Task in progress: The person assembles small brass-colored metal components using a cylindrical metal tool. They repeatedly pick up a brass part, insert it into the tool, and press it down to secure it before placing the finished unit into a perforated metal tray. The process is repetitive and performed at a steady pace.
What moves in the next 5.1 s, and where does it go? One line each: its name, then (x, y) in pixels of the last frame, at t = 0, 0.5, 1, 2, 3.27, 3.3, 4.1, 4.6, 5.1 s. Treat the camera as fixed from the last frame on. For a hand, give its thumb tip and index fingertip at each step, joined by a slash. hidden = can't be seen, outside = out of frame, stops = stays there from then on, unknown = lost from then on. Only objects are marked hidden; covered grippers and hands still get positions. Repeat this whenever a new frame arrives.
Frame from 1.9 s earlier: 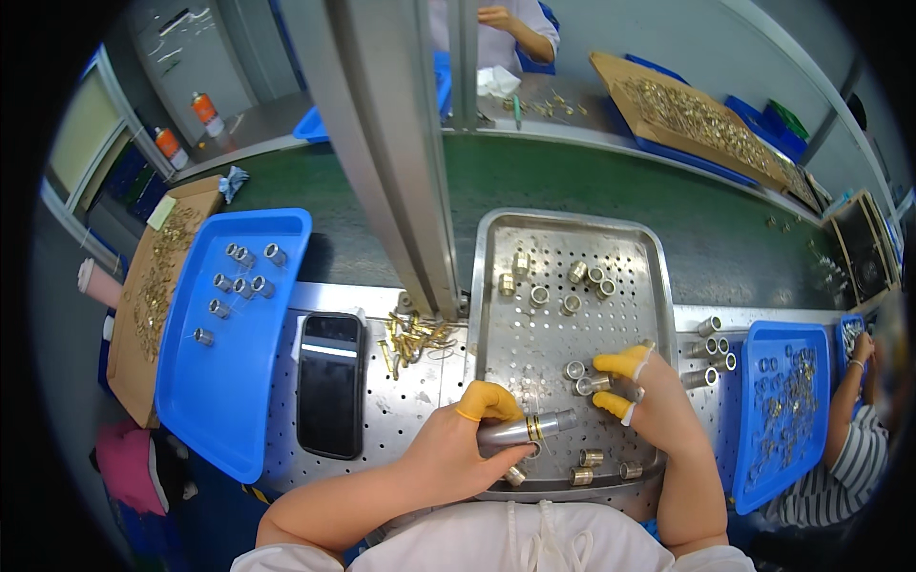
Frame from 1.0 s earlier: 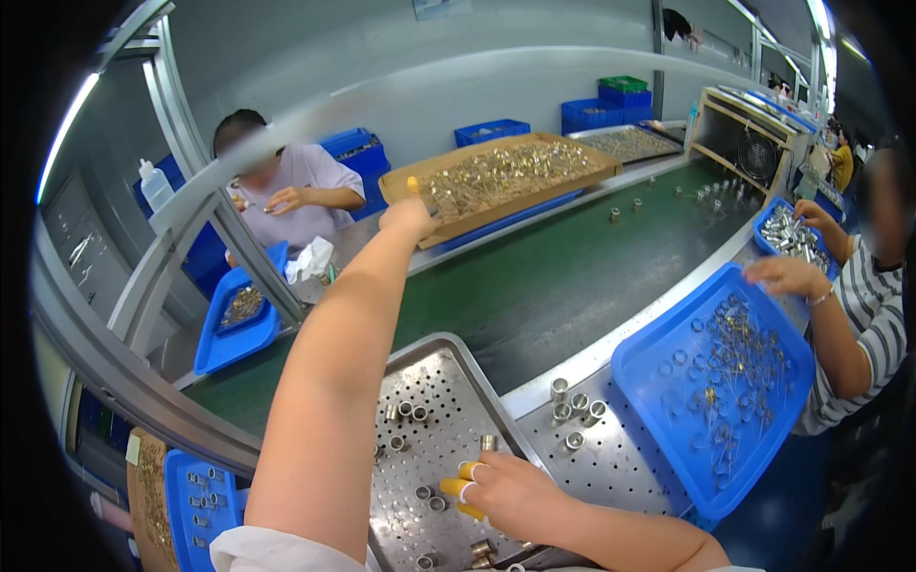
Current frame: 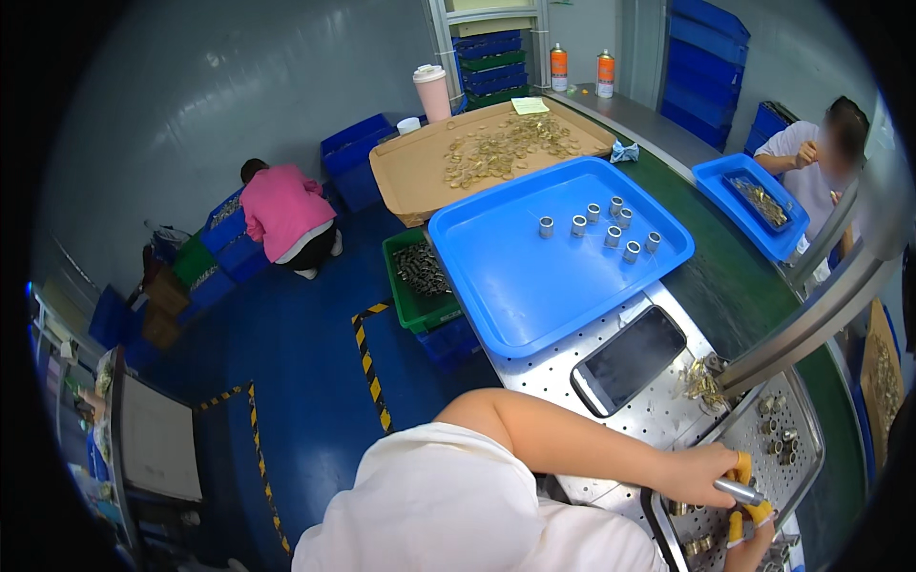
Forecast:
cylindrical metal tool: (736, 490) (725, 489) (721, 494) (719, 493) (678, 480) (682, 480) (658, 456) (663, 449) (669, 442)
left hand: (726, 504)/(737, 482) (712, 504)/(723, 484) (708, 508)/(722, 487) (706, 508)/(721, 486) (681, 497)/(696, 477) (678, 494)/(694, 474) (651, 469)/(671, 447) (666, 443)/(683, 425) (671, 446)/(685, 421)
right hand: (741, 514)/(750, 500) (753, 514)/(772, 494) (757, 523)/(774, 499) (759, 517)/(767, 502) (726, 524)/(732, 506) (725, 519)/(730, 502) (745, 488)/(752, 472) (774, 472)/(775, 460) (769, 475)/(770, 463)

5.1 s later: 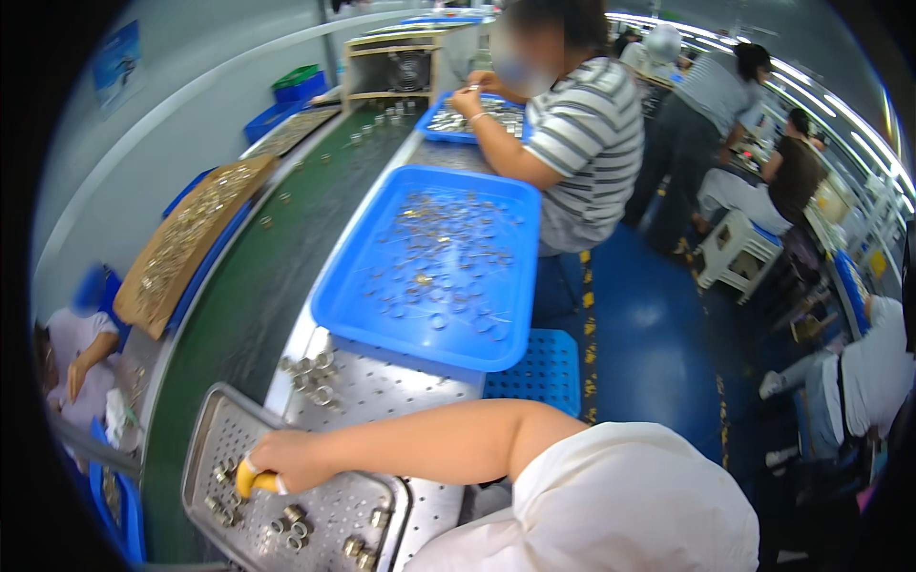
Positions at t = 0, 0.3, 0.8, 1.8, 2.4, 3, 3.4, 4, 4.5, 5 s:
brass threaded fitting: (266, 222) (266, 222) (266, 222) (266, 222) (268, 232) (290, 560) outside outside outside outside
right hand: (261, 488)/(252, 496) (269, 497)/(257, 502) (278, 506)/(260, 509) (258, 271)/(251, 259) (269, 227)/(267, 225) (299, 543)/(289, 541) outside/(285, 558) (318, 571)/(287, 562) (320, 570)/(306, 557) outside

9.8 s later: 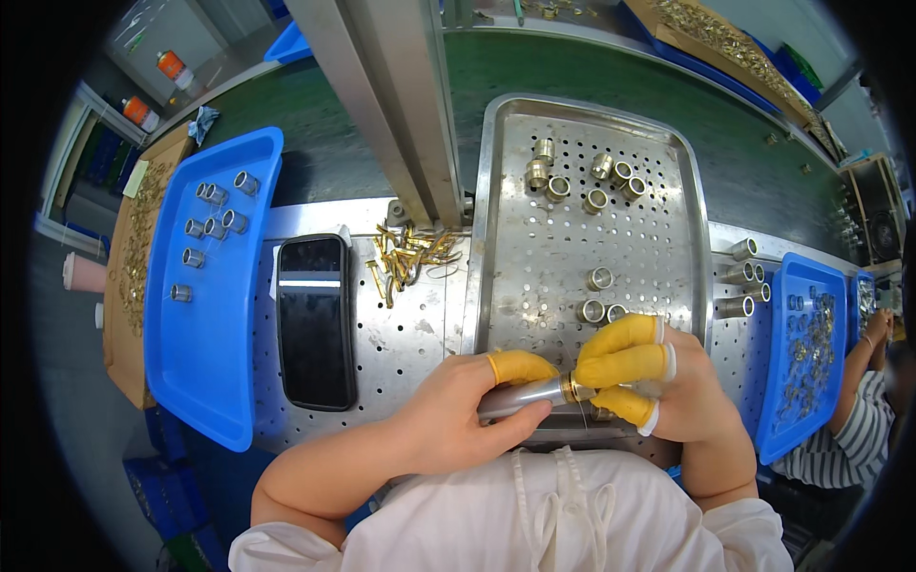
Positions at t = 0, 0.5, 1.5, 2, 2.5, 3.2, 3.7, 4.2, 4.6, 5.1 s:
cylindrical metal tool: (522, 398) (526, 398) (533, 387) (525, 407) (527, 386) (528, 391) (524, 407) (521, 391) (539, 380) (537, 399)
brass threaded fitting: (575, 388) (585, 390) (587, 373) (584, 406) (585, 378) (585, 381) (578, 408) (580, 386) (584, 372) (587, 395)
left hand: (540, 415)/(542, 381) (541, 419)/(540, 373) (547, 407)/(529, 371) (547, 428)/(521, 385) (542, 402)/(513, 365) (539, 410)/(523, 373) (533, 426)/(518, 398) (534, 409)/(516, 382) (520, 395)/(526, 376) (535, 406)/(530, 381)
right hand: (594, 405)/(585, 371) (592, 400)/(589, 371) (592, 398)/(591, 361) (582, 426)/(578, 388) (575, 406)/(577, 342) (587, 405)/(585, 365) (568, 430)/(569, 395) (565, 413)/(564, 363) (590, 390)/(597, 361) (579, 417)/(585, 372)

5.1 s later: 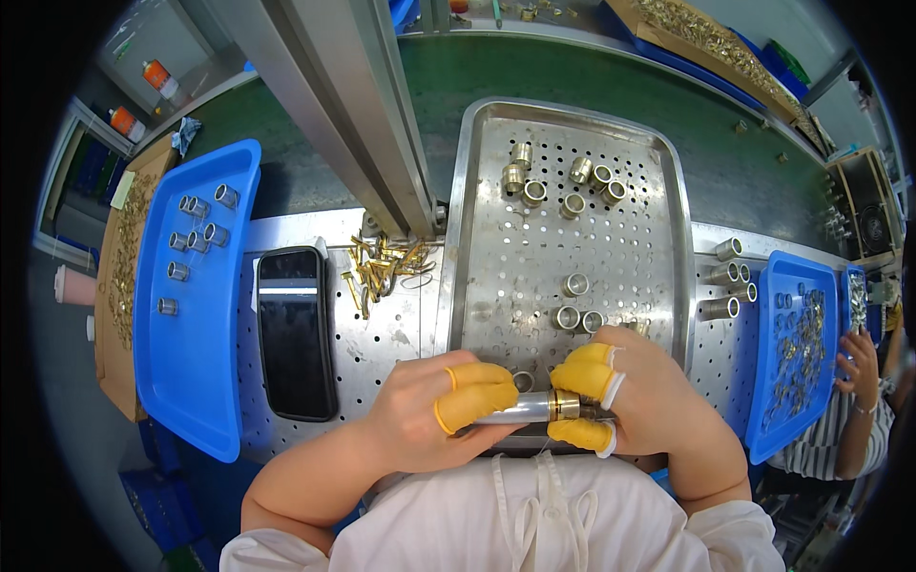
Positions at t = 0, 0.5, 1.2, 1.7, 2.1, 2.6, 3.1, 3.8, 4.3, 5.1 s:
cylindrical metal tool: (515, 409) (511, 422) (509, 393) (512, 365) (485, 376) (493, 375) (502, 391) (509, 372) (526, 353) (520, 367)
brass threaded fitting: (565, 405) (554, 420) (562, 384) (644, 280) (633, 271) (615, 284) stops
left hand: (515, 416)/(507, 392) (508, 432)/(507, 413) (504, 402)/(499, 387) (493, 372)/(497, 359) (474, 359)/(499, 367) (481, 389)/(487, 361) (510, 411)/(507, 378) (515, 384)/(511, 362) (525, 371)/(516, 348) (524, 384)/(518, 356)
right hand: (559, 426)/(564, 381) (545, 443)/(556, 413) (555, 436)/(567, 347) (668, 297)/(644, 263) (668, 278)/(636, 253) (625, 296)/(612, 264) (621, 291)/(602, 260) outside outside unknown

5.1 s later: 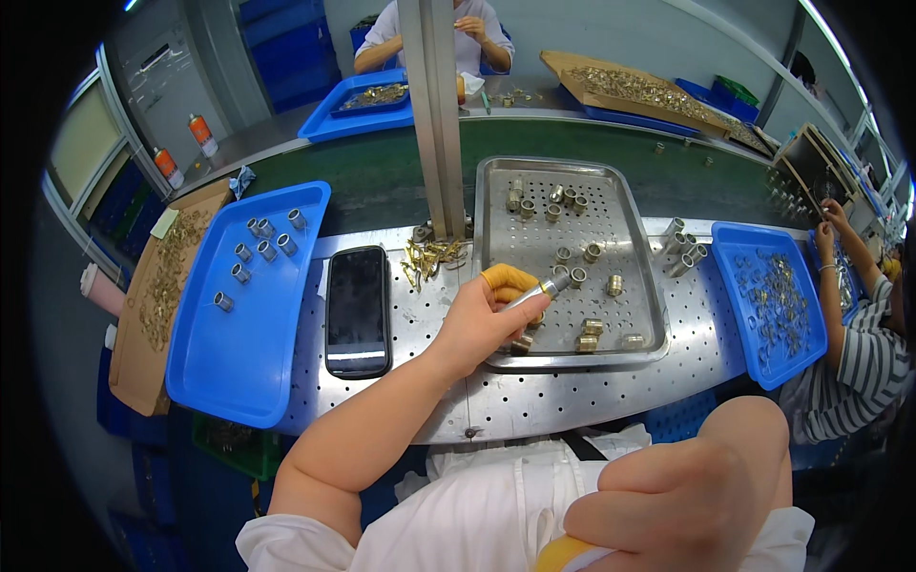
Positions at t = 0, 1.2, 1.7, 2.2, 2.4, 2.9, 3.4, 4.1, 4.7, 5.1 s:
cylindrical metal tool: (538, 293) (522, 291) (534, 376) (521, 321) (511, 323) (503, 323) (525, 324) stops
brass threaded fitting: (658, 147) (658, 147) (658, 147) (658, 147) (658, 147) (614, 144) (565, 295) (571, 308) stops
left hand: (543, 302)/(536, 290) (530, 294)/(522, 285) (539, 389)/(535, 351) (533, 334)/(527, 311) (523, 333)/(517, 313) (524, 330)/(513, 308) (540, 333)/(525, 308) (542, 340)/(527, 313) stops
right hand: outside (565, 360)/(618, 353) (511, 365)/(515, 354) (657, 166)/(656, 157) (669, 158)/(667, 149) (627, 150)/(624, 150) (581, 308)/(577, 288) (583, 320)/(575, 300) (586, 323)/(576, 292) (590, 308)/(581, 277)

